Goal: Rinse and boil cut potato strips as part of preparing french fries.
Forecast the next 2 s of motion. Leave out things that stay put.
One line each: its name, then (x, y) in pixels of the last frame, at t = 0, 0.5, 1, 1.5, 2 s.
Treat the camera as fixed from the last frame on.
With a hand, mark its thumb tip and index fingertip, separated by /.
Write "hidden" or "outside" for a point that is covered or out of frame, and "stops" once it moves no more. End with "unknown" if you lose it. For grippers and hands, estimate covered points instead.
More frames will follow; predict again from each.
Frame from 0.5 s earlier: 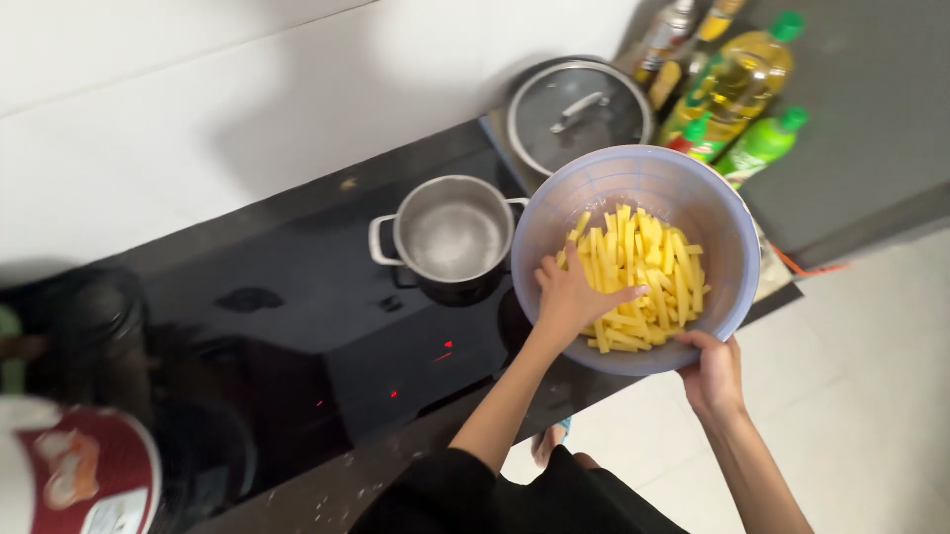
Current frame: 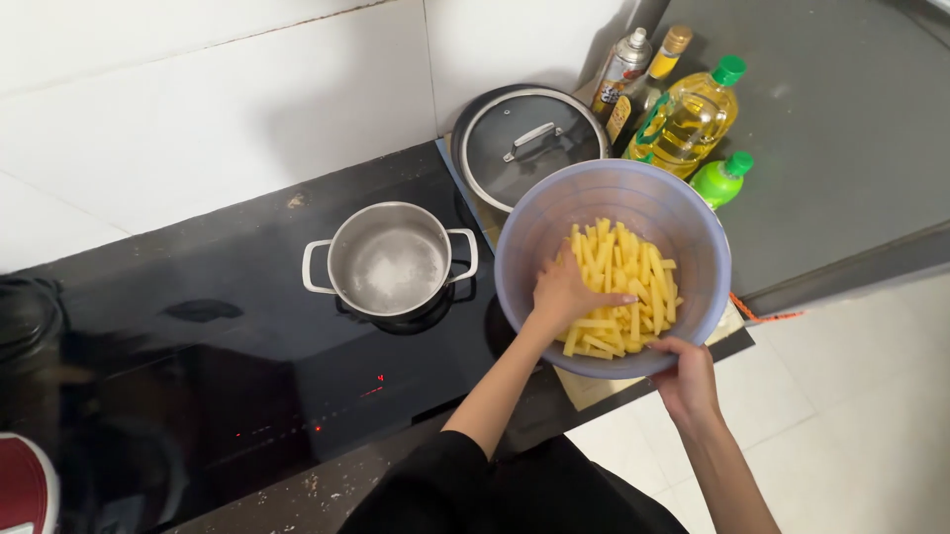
purple plastic colander of potato strips: (613, 267) (613, 254) (606, 256) (600, 263) (600, 245)
handful of potato strips: hidden (588, 218) (570, 198) (594, 203) (481, 230)
left hand: (632, 303)/(556, 240) (602, 242)/(584, 200) (592, 214)/(571, 178) (609, 225)/(599, 186) (506, 234)/(492, 201)
right hand: (659, 341)/(655, 323) (657, 329)/(648, 311) (650, 326)/(642, 311) (647, 331)/(637, 319) (643, 317)/(635, 298)

